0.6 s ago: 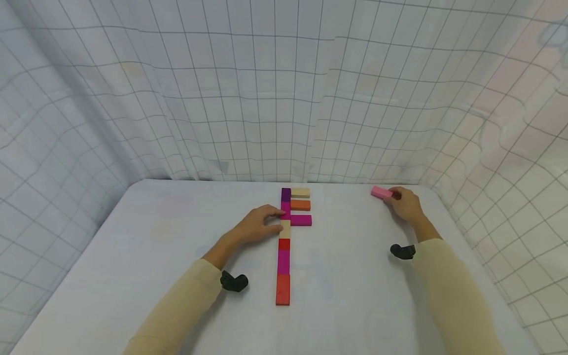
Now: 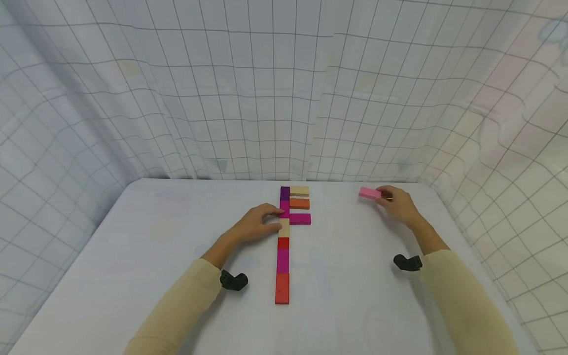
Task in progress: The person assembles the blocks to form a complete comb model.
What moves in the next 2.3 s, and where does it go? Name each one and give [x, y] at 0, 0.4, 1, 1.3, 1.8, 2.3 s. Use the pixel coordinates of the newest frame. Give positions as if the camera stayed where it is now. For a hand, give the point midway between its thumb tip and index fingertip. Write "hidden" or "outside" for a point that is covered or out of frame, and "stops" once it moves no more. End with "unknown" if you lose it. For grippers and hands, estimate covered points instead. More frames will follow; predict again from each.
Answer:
light pink rectangular block: [370, 193] [364, 196] [347, 205] [335, 210] [319, 222] [305, 232]
right hand: [367, 194] [361, 196] [344, 205] [332, 211] [316, 223] [302, 231]

